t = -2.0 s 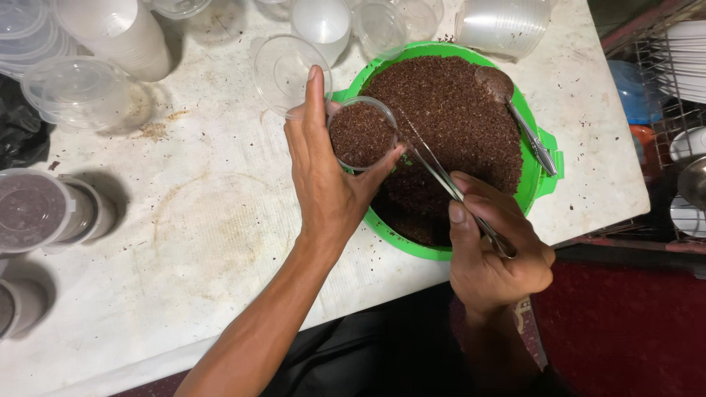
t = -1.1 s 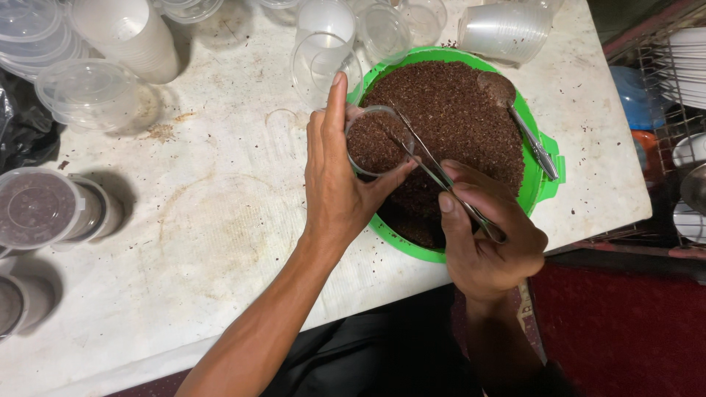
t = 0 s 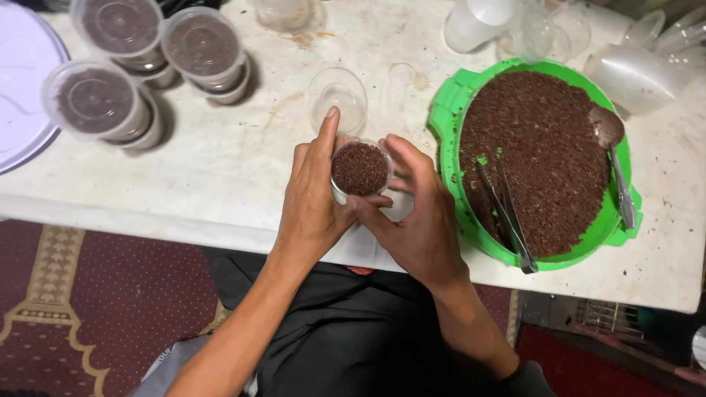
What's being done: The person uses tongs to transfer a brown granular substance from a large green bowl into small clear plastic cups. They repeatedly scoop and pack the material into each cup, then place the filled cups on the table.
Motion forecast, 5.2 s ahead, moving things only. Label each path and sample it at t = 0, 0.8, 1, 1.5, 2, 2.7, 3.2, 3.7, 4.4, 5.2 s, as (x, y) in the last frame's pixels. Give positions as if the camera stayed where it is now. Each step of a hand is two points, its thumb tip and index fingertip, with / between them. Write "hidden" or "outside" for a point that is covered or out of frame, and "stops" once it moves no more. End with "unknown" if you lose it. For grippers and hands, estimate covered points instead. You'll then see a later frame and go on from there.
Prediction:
small clear plastic cup with hinged lid: (360, 170) (344, 157) (342, 154) stops
left hand: (389, 196)/(332, 113) (337, 191)/(302, 105) (338, 184)/(303, 106) (340, 185)/(286, 98) (340, 186)/(292, 101) (342, 185)/(296, 104) (333, 183)/(292, 108) (342, 186)/(303, 109) (345, 187)/(300, 106) (347, 188)/(295, 103)
right hand: (355, 202)/(391, 140) (333, 187)/(360, 124) (343, 187)/(364, 127) (349, 185)/(371, 130) (350, 187)/(374, 128) (349, 190)/(374, 128) (352, 185)/(379, 130) (348, 194)/(367, 136) (354, 185)/(379, 133) (361, 180)/(377, 130)

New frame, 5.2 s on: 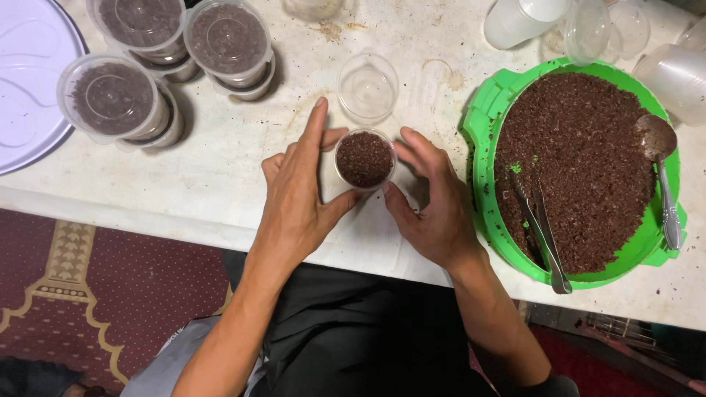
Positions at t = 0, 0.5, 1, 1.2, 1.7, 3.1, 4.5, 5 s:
small clear plastic cup with hinged lid: (364, 160) (368, 156) (373, 155) (376, 156) (377, 154) (386, 161) (388, 163) (380, 162)
left hand: (371, 196)/(320, 104) (372, 190)/(326, 103) (386, 186)/(328, 111) (387, 184)/(329, 110) (376, 186)/(312, 103) (361, 179)/(361, 156) (377, 199)/(363, 134) (381, 195)/(357, 127)
right hand: (386, 187)/(408, 134) (402, 172)/(416, 132) (421, 168)/(425, 136) (418, 165)/(424, 134) (390, 190)/(403, 133) (370, 191)/(418, 117) (388, 202)/(429, 128) (384, 197)/(416, 133)

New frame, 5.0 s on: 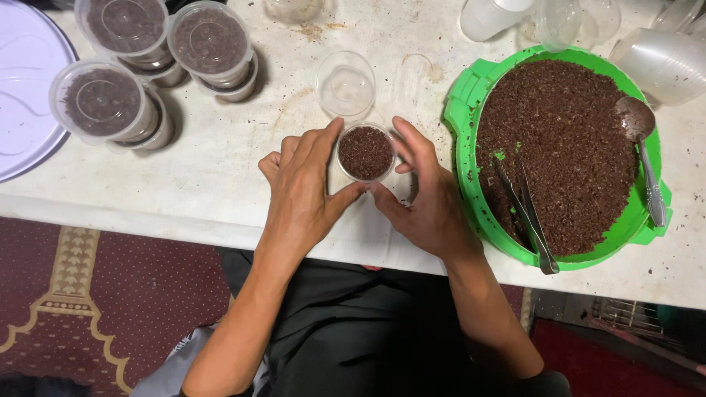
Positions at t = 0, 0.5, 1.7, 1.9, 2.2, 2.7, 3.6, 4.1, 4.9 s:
small clear plastic cup with hinged lid: (365, 153) (414, 156) (522, 68) (522, 78) (519, 96) (516, 110) (517, 128) (524, 136) (528, 154)
metal tongs: (529, 216) (529, 216) (573, 149) (589, 128) (595, 123) (568, 175) (581, 187) (566, 208) (608, 214)
left hand: (368, 187)/(341, 121) (420, 196)/(404, 136) (517, 111)/(527, 28) (516, 119)/(529, 40) (509, 136)/(528, 60) (508, 152)/(527, 75) (511, 169)/(530, 93) (519, 172)/(537, 103) (518, 186)/(539, 123)
right hand: (370, 187)/(397, 123) (521, 229)/(537, 205) (573, 167)/(573, 140) (594, 148)/(593, 130) (598, 139)/(600, 120) (570, 190)/(568, 164) (588, 215)/(586, 189) (568, 228)/(570, 200) (603, 237)/(617, 214)

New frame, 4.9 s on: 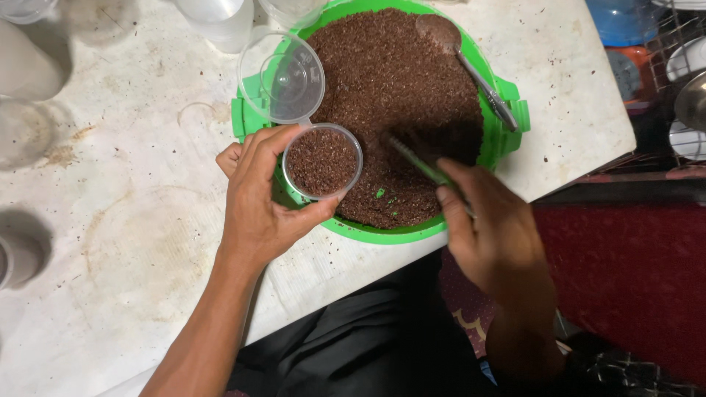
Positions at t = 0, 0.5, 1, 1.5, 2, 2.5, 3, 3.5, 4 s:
small clear plastic cup with hinged lid: (322, 162) (319, 161) (302, 150) (282, 138) (261, 133) (270, 137) (299, 148) (314, 150) (288, 142)
metal tongs: (432, 171) (446, 185) (436, 157) (411, 80) (359, 86) (377, 197) (424, 192) (423, 143) (405, 187)
left hand: (338, 194)/(308, 130) (340, 191)/(304, 128) (325, 181)/(280, 115) (309, 169)/(259, 105) (295, 165)/(237, 102) (306, 167)/(247, 104) (324, 180)/(281, 116) (335, 182)/(297, 115) (316, 173)/(270, 107)
right hand: (442, 195)/(442, 165) (467, 217)/(462, 189) (454, 181)/(447, 149) (417, 94)/(417, 69) (370, 102)/(363, 77) (400, 219)/(380, 187) (450, 210)/(431, 181) (436, 164)/(431, 133) (423, 206)/(412, 178)

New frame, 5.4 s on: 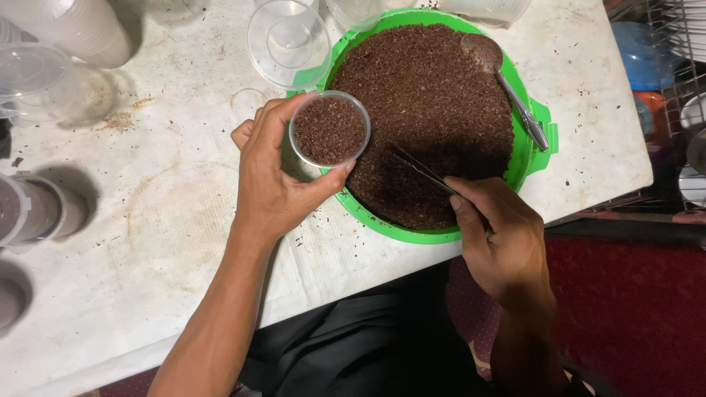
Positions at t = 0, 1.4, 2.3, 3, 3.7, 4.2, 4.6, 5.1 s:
small clear plastic cup with hinged lid: (330, 130) (330, 132) (328, 127) (336, 135) (334, 139) (342, 143) stops
metal tongs: (439, 180) (418, 168) (432, 180) (429, 151) (423, 158) (425, 153) (428, 153) (422, 155)
left hand: (353, 166)/(315, 96) (352, 170)/(319, 101) (349, 161)/(316, 97) (356, 174)/(325, 106) (355, 177)/(326, 109) (360, 182)/(334, 111) stops
right hand: (458, 201)/(450, 180) (436, 186)/(438, 167) (448, 196)/(443, 179) (461, 172)/(458, 158) (445, 180)/(448, 161) (440, 176)/(446, 157) (449, 178)/(451, 160) (440, 178)/(442, 163)

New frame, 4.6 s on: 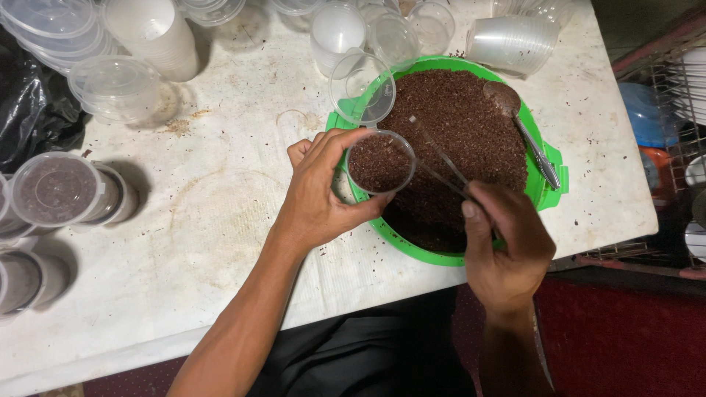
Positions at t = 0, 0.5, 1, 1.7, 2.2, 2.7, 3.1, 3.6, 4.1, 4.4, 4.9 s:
small clear plastic cup with hinged lid: (379, 163) (379, 163) (378, 163) (380, 166) (380, 169) (379, 169) (380, 171) (381, 172) (380, 174) (378, 178) (375, 180)
metal tongs: (455, 180) (450, 180) (440, 184) (432, 194) (435, 200) (443, 188) (437, 183) (439, 182) (431, 189) (433, 195) (431, 197)
left hand: (392, 199)/(377, 135) (392, 198)/(376, 135) (392, 199)/(376, 137) (392, 203)/(380, 138) (392, 205)/(379, 141) (391, 207)/(380, 143) (391, 208)/(379, 144) (392, 209)/(377, 145) (388, 215)/(384, 145) (381, 216)/(386, 146) (370, 219)/(388, 154)
right hand: (473, 203)/(475, 187) (465, 202)/(468, 189) (457, 210)/(458, 193) (448, 217)/(477, 179) (445, 224)/(497, 177) (453, 208)/(513, 154) (450, 204)/(507, 149) (451, 204)/(514, 146) (445, 208)/(501, 148) (442, 213)/(504, 152) (442, 215)/(503, 153)

